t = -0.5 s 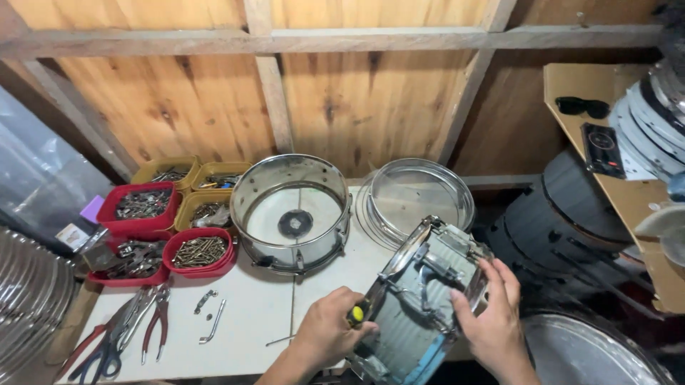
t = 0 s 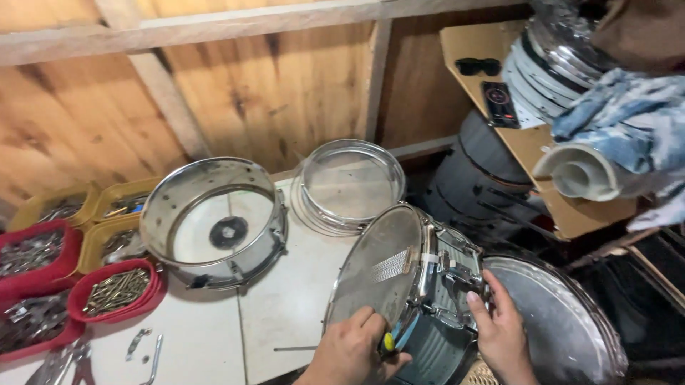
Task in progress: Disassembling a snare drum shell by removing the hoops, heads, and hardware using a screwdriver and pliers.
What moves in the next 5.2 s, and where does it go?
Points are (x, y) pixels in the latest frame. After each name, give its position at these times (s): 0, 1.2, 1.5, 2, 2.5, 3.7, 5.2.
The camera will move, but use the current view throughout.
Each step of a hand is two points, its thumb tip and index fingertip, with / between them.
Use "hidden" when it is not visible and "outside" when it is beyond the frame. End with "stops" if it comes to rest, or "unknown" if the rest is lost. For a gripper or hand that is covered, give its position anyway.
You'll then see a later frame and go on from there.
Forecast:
snare drum with clear head: (412, 294) (369, 309) (360, 307) stops
yellow and black screwdriver: (387, 343) (289, 334) (280, 327) (280, 327) (281, 328) stops
left hand: (408, 359)/(378, 337) (307, 335)/(288, 322) (300, 328)/(282, 316) (297, 327)/(283, 313) (296, 333)/(282, 314) stops
right hand: (472, 295)/(484, 271) (436, 310)/(424, 312) (426, 311)/(418, 317) (415, 310)/(417, 279) (418, 297)/(426, 290) (410, 284)/(420, 288) (432, 289)/(433, 285)

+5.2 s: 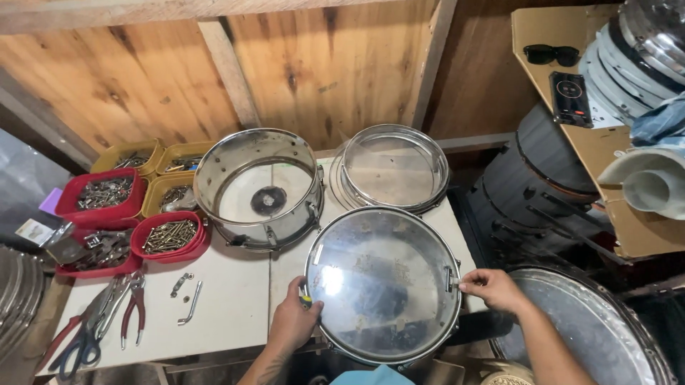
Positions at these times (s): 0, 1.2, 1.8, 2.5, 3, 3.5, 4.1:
snare drum with clear head: (383, 287) (385, 286) (385, 286) (389, 287) (383, 287) (343, 283) (379, 278)
yellow and black screwdriver: (305, 298) (304, 303) (304, 303) (295, 314) (280, 303) (284, 307) (298, 343)
left hand: (319, 303)/(305, 280) (318, 307)/(305, 277) (318, 309)/(304, 278) (312, 319)/(298, 297) (289, 309)/(288, 288) (291, 318)/(295, 285) (300, 360)/(316, 324)
right hand: (460, 287)/(462, 284) (475, 294)/(474, 289) (483, 302)/(480, 295) (487, 312)/(489, 311) (462, 331)/(468, 350) unknown

